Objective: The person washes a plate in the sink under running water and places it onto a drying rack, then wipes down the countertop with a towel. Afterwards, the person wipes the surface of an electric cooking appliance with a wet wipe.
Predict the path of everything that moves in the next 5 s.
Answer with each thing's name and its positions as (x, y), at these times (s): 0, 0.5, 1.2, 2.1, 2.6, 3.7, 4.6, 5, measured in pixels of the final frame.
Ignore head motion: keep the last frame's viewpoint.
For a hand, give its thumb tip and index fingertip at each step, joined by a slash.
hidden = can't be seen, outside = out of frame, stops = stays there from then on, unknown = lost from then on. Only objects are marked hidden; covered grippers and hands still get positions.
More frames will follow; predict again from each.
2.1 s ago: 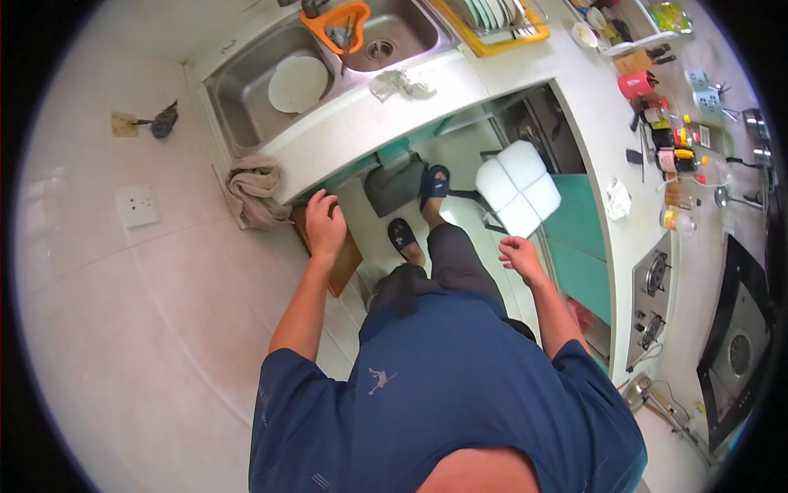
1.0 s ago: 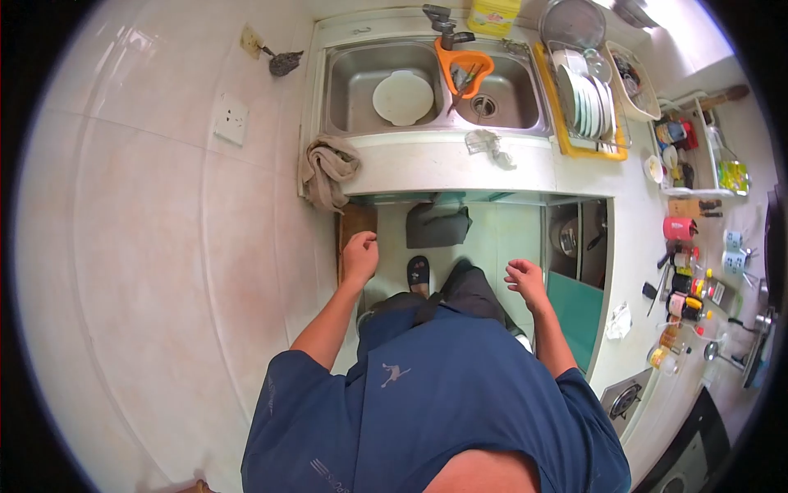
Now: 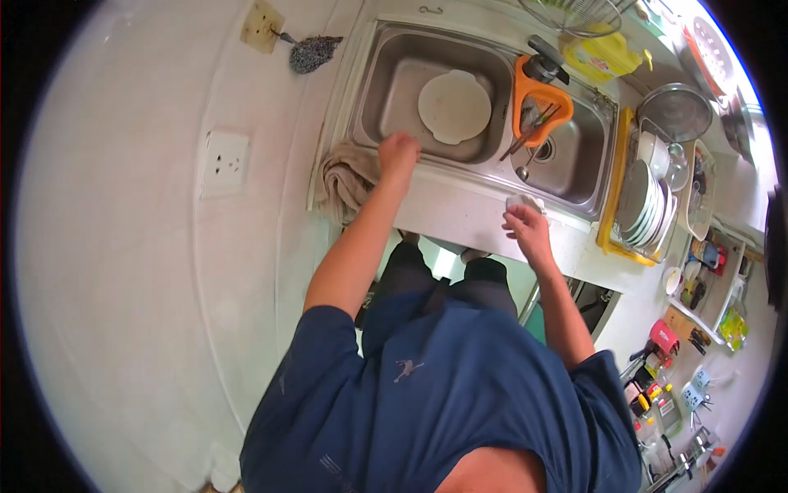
white plate: (454, 106) (454, 108) (415, 88) (452, 117) (474, 116) (461, 110) (446, 109) (443, 110)
grey dishcloth: (531, 118) (531, 118) (531, 118) (531, 118) (531, 118) hidden (531, 107) (550, 103)
grey swivel faucet: (544, 62) (544, 62) (544, 62) (552, 66) (553, 67) (524, 29) (533, 40) (533, 40)
left hand: (412, 132)/(413, 128) (435, 119)/(430, 122) (397, 101)/(386, 88) (421, 118)/(422, 117) (444, 114)/(447, 113) (430, 110)/(431, 109) (418, 109)/(417, 105) (414, 112)/(414, 109)
right hand: (507, 212)/(506, 209) (506, 217)/(504, 214) (528, 179)/(527, 173) (565, 78)/(569, 75) (570, 76)/(570, 72) (516, 26)/(514, 32) (527, 111)/(531, 99) (565, 95)/(557, 90)

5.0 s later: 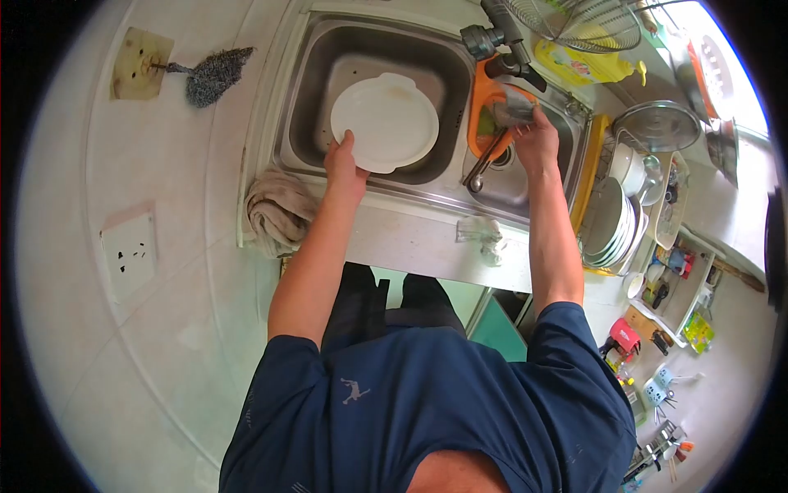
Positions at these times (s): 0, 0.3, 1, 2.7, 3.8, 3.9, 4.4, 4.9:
white plate: (384, 122) (381, 122) (390, 116) (367, 110) (359, 107) (372, 116) (374, 111) (355, 104)
grey dishcloth: (515, 110) (545, 123) (531, 106) (388, 68) (371, 102) (391, 74) (394, 66) (389, 73)
left hand: (349, 127)/(351, 120) (346, 127)/(348, 121) (352, 117)/(357, 109) (341, 117)/(338, 92) (320, 98)/(331, 95) (333, 101)/(343, 100) (343, 107)/(343, 94) (331, 104)/(329, 91)
right hand: (534, 102)/(524, 94) (569, 98)/(557, 96) (538, 81)/(545, 83) (370, 101)/(355, 84) (365, 127)/(356, 98) (371, 100)/(369, 69) (380, 73)/(379, 59) (372, 102)/(369, 80)

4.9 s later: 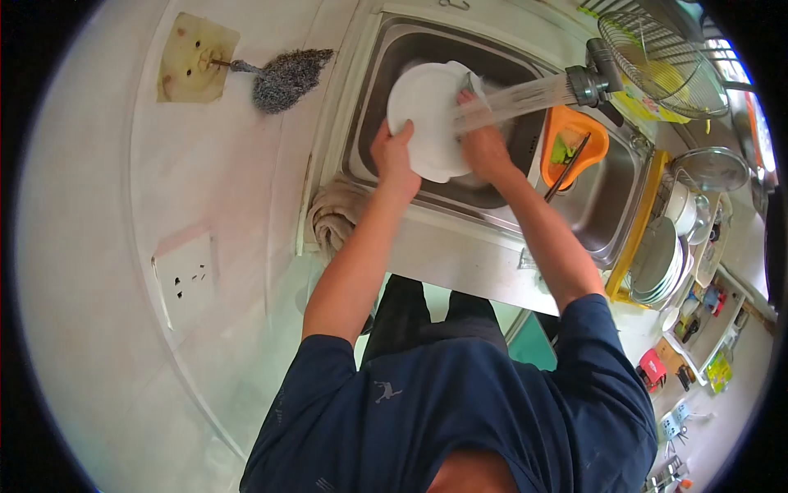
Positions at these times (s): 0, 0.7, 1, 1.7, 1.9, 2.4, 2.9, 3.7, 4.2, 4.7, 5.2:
white plate: (436, 121) (441, 118) (447, 124) (466, 122) (464, 111) (439, 121) (472, 130) (446, 95) (409, 89) (401, 126) (424, 149)
grey dishcloth: (472, 91) (474, 127) (468, 136) (504, 74) (427, 102) (485, 119) (476, 78) (587, 134) (547, 157) (471, 164) (508, 166)
grey swivel faucet: (597, 78) (597, 78) (597, 78) (597, 78) (597, 78) (597, 78) (597, 78) (582, 70) stops
left hand: (411, 118)/(408, 103) (400, 110)/(412, 108) (405, 110)/(412, 96) (446, 116)/(449, 107) (441, 124)/(443, 111) (407, 120)/(412, 113) (464, 130)/(468, 123) (438, 107)/(440, 101) (369, 96)/(377, 88) (372, 135)/(381, 134) (400, 164)/(406, 162)
right hand: (452, 120)/(449, 96) (478, 155)/(462, 137) (476, 162)/(463, 149) (498, 92)/(495, 76) (433, 125)/(427, 103) (467, 131)/(471, 108) (459, 93)/(463, 69) (603, 119)/(609, 116) (566, 147)/(571, 130) (498, 166)/(493, 153) (540, 165)/(539, 152)

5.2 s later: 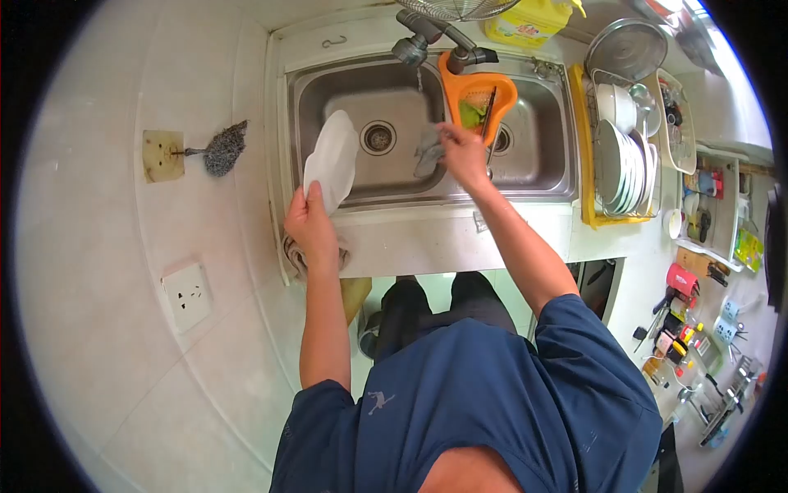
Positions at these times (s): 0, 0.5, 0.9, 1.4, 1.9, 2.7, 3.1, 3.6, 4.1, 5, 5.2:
white plate: (332, 161) (414, 104) (391, 106) (405, 160) (457, 151) (658, 168) (651, 177) stops
beige towel: (302, 255) (302, 255) (302, 255) (302, 255) (302, 255) (302, 255) (302, 255) (315, 244) (324, 244) (333, 190) (320, 185)
grey dishcloth: (430, 149) (467, 111) stops
left hand: (313, 178)/(320, 175) (404, 95)/(396, 87) (386, 123)/(384, 123) (392, 186)/(401, 173) (356, 208)/(346, 192) (428, 202)/(422, 189) (456, 207)/(450, 192) (327, 268)/(303, 256) (306, 248)/(295, 224) (299, 229)/(282, 204) (290, 226)/(272, 203)
right hand: (441, 132)/(438, 123) (464, 137)/(464, 130) (464, 129)/(464, 119) (423, 193)/(421, 181) (494, 136)/(485, 136) (671, 210)/(670, 197) (652, 210)/(645, 200) (511, 206)/(501, 203) (401, 257)/(402, 249) (481, 212)/(461, 216) (507, 241)/(495, 238)

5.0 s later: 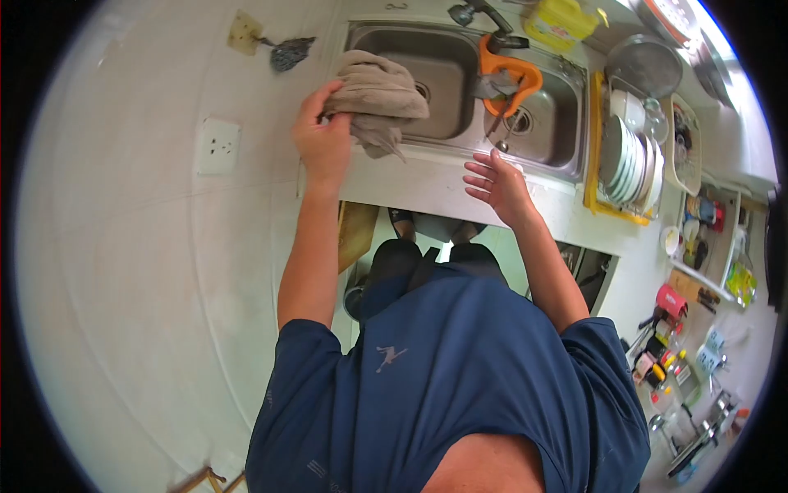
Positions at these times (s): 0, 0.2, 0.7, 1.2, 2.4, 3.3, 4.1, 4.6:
beige towel: (376, 99) (369, 94) (339, 131) (408, 165) (553, 196) (342, 161) (332, 177) (327, 161)
crumpled white wet wipe: (516, 171) (516, 171) (505, 176) (505, 179) (587, 224) (619, 245) stops
left hand: (345, 107)/(341, 80) (339, 102)/(332, 78) (312, 130)/(317, 107) (404, 191)/(413, 156) (558, 224)/(575, 202) (354, 170)/(336, 150) (353, 189)/(336, 164) (347, 164)/(328, 140)
right hand: (495, 147)/(476, 154) (513, 185)/(502, 186) (517, 185)/(524, 176) (463, 180)/(478, 163) (574, 229)/(593, 217) (617, 238)/(628, 244) (527, 212)/(529, 205) (500, 211)/(499, 209)

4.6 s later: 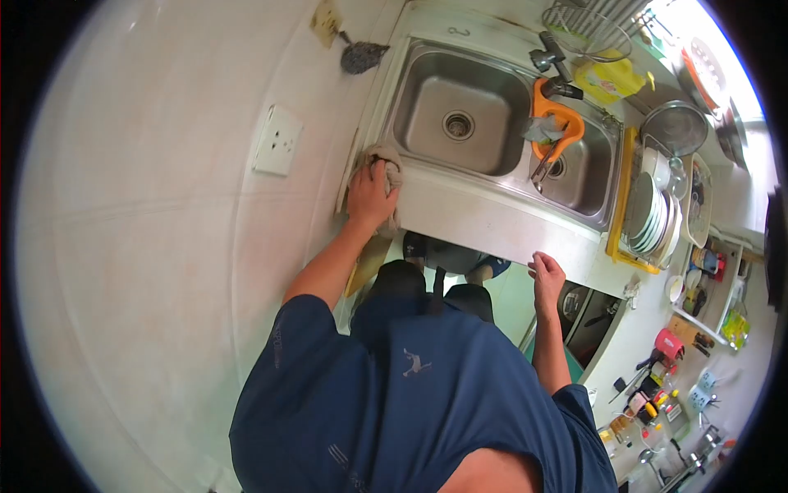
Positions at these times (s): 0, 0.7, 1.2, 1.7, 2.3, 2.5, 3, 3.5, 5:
beige towel: (380, 180) (386, 214) (373, 190) (369, 195) (494, 224) (431, 206) (566, 248) (483, 221) (630, 289)
left hand: (395, 186)/(381, 158) (394, 206)/(369, 189) (364, 251)/(365, 248) (360, 251)/(363, 249) (377, 247)/(380, 248) (385, 252)/(386, 251) (455, 244)/(453, 244) (427, 239)/(428, 240) (546, 259)/(542, 255)
right hand: (536, 253)/(535, 250) (473, 240)/(483, 216) (365, 190)/(373, 154) (384, 219)/(367, 207) (479, 239)/(477, 214) (417, 221)/(409, 193) (569, 267)/(565, 245) (470, 235)/(457, 217) (624, 305)/(625, 297)

